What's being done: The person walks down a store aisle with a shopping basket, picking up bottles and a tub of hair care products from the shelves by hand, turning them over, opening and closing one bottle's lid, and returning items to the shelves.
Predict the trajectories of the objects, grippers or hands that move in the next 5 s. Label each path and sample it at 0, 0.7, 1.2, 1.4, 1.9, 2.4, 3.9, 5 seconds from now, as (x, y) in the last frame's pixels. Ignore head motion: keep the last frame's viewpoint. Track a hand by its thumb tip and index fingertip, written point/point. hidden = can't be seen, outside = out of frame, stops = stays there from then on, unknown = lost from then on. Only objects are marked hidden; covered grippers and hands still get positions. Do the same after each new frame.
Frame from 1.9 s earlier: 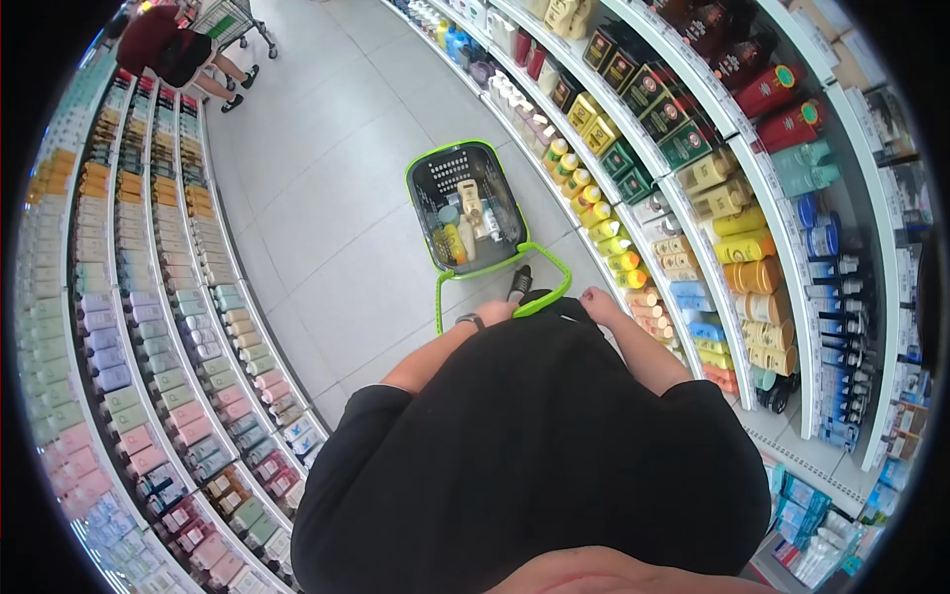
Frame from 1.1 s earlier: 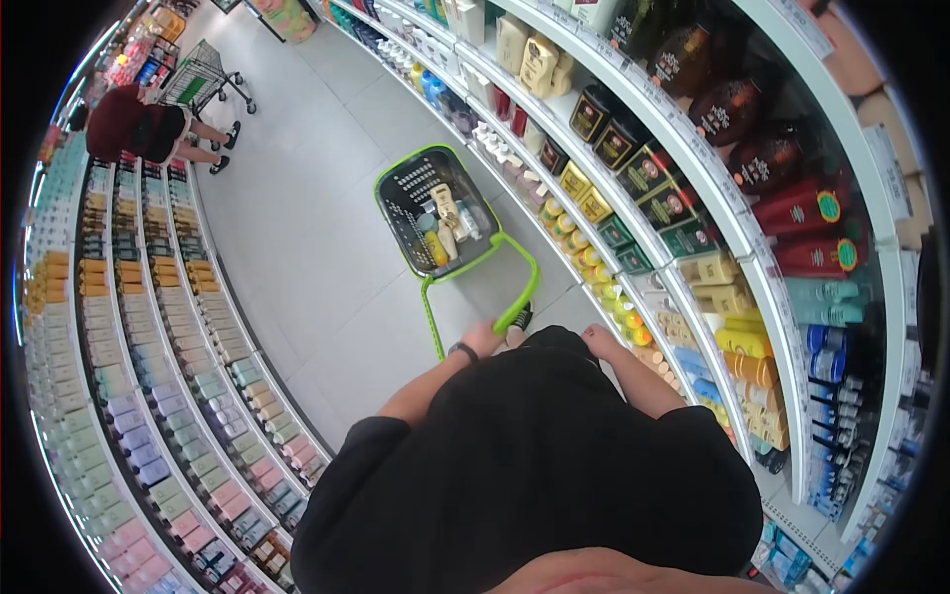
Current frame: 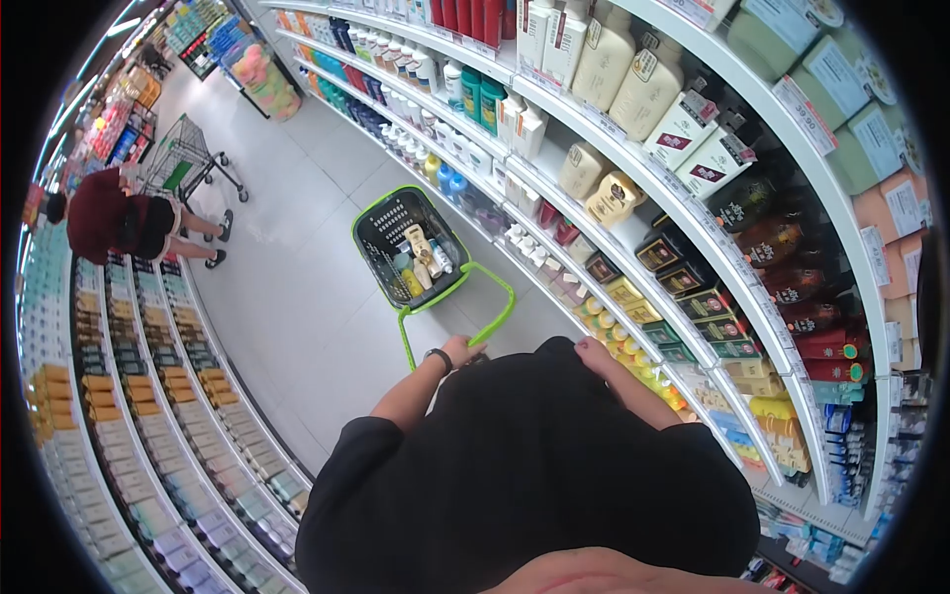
black shopping basket with green rim and handle: (411, 248) (392, 198) (392, 181) (385, 170) (382, 165) (391, 181) (413, 216) (426, 221)
cream Difaso bottle with gold pump: (612, 198) (612, 198) (612, 198) (612, 198) (612, 198) (612, 198) (609, 196) (617, 287)
left hand: (485, 345)/(473, 353) (424, 280)/(416, 293) (410, 226)/(411, 241) (395, 203)/(400, 214) (401, 179)/(400, 188) (404, 185)/(404, 199) (415, 255)/(409, 276) (473, 235)/(466, 244)
right hand: (576, 348)/(578, 347) (557, 309)/(564, 314) (515, 212)/(518, 215) (519, 241)/(523, 247) (487, 317)/(490, 322) (501, 312)/(505, 316) (611, 199)/(634, 194) (663, 274)/(667, 269)

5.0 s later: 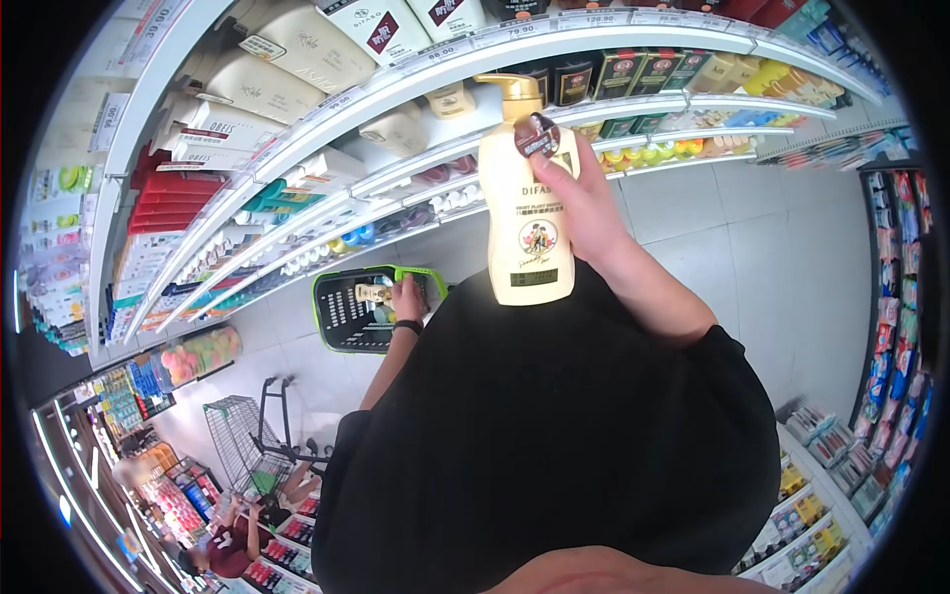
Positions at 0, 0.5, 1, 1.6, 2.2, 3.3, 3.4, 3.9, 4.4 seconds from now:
cream Difaso bottle with gold pump: (527, 200) (478, 215) (475, 239) (473, 243) (484, 240) (483, 244) (483, 244) (489, 241) (517, 228)
left hand: (408, 274)/(415, 282) (413, 208)/(490, 190) (405, 252)/(529, 252) (401, 260)/(525, 228) (410, 230)/(528, 231) (412, 238)/(532, 241) (414, 235)/(535, 243) (451, 246)/(525, 233) (522, 288)/(534, 242)
right hand: (536, 159)/(536, 137) (485, 161)/(469, 146) (492, 182)/(479, 158) (488, 216)/(470, 210) (501, 166)/(478, 159) (535, 166)/(486, 172) (533, 166)/(487, 171) (513, 172)/(486, 144) (539, 188)/(478, 178)

